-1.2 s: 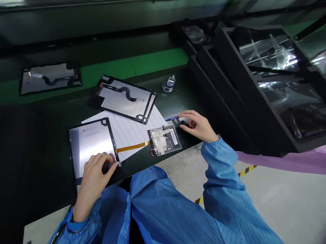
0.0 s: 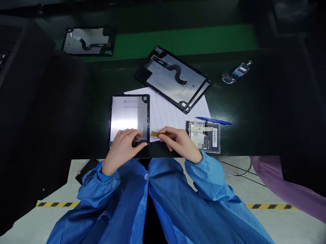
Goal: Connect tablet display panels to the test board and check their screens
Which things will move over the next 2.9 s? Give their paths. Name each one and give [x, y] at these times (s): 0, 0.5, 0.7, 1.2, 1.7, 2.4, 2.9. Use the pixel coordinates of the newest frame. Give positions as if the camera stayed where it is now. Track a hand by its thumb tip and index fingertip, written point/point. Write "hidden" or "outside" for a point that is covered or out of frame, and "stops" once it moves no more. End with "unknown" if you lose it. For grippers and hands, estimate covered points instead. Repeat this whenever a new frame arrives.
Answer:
orange flex cable: [159, 135] [161, 134] [162, 134] [163, 134] stops
left hand: [145, 142]/[142, 140] [142, 146]/[141, 144] [144, 140]/[143, 140] [142, 131]/[144, 142] [150, 135]/[151, 137] [152, 135]/[152, 138] [152, 136]/[153, 139]

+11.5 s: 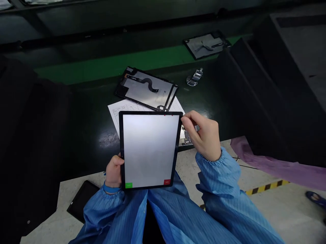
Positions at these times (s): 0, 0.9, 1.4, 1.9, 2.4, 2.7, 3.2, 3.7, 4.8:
tablet display panel: hidden hidden hidden [152, 150] [155, 153] [157, 155] [157, 154] [151, 149] hidden
clear protective film: [150, 149] [150, 154] [150, 157] [134, 129] [138, 114] [138, 119] [137, 120] [168, 125] hidden

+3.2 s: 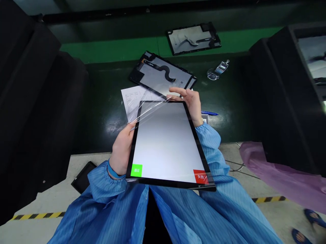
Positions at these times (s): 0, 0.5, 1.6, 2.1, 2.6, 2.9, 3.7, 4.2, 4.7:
tablet display panel: [167, 142] [161, 137] hidden hidden [135, 164] [137, 140] [140, 136] stops
orange flex cable: hidden hidden [163, 123] [163, 123] [163, 123] [164, 123] [159, 126] [159, 129] [160, 128]
clear protective film: [150, 107] [182, 115] hidden hidden hidden hidden hidden hidden hidden
right hand: [186, 85]/[171, 90] [213, 75]/[192, 99] [200, 121]/[195, 119] [200, 119]/[194, 119] [160, 129]/[151, 128] [155, 129]/[144, 126] [157, 128]/[157, 120] [159, 127]/[157, 128] [162, 128]/[159, 128]

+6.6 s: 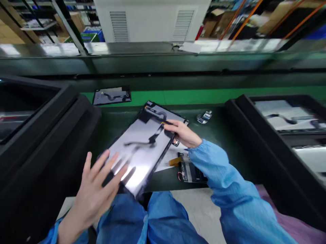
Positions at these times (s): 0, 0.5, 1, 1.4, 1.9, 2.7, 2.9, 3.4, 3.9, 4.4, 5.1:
tablet display panel: [140, 150] [177, 86] [169, 94] stops
tablet display panel: [166, 115] [166, 115] [160, 122] [156, 127] [140, 143] [138, 167] [137, 165] [138, 163] [146, 165] [148, 162] [148, 162]
orange flex cable: [174, 161] [174, 161] [174, 161] [174, 161] [162, 168] [167, 165] [169, 164] [184, 162] [169, 165] [166, 166] [166, 167]
right hand: [162, 125]/[160, 126] [193, 85]/[194, 86] [177, 116]/[176, 115] [173, 127]/[170, 126] [167, 172]/[166, 163] [167, 185]/[159, 178] [162, 191]/[155, 184] [183, 150]/[177, 163] [167, 165]/[164, 166] [163, 168]/[162, 169] [162, 166]/[162, 170]

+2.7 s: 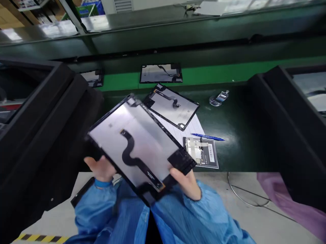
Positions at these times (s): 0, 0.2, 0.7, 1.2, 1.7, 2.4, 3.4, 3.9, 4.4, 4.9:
tablet display panel: [140, 149] [140, 147] [142, 146] [150, 148] [151, 145] stops
orange flex cable: [171, 148] [172, 147] [190, 146] [172, 148] [169, 149] [169, 150] [169, 151] [170, 152] stops
left hand: [95, 150]/[124, 142] [124, 147]/[122, 143] [129, 144]/[127, 139] [150, 138]/[148, 134] [154, 137]/[157, 155] [161, 149]/[159, 153] [162, 151]/[158, 155] [162, 152]/[158, 156] [162, 153]/[161, 155] [162, 154]/[162, 157]
right hand: [169, 167]/[162, 160] [164, 172]/[158, 166] [189, 134]/[182, 147] [171, 149]/[168, 150] [167, 151]/[165, 152] [165, 149]/[165, 153] [164, 152]/[164, 154] [164, 150]/[164, 155] [165, 151]/[164, 155] [174, 155]/[171, 153]

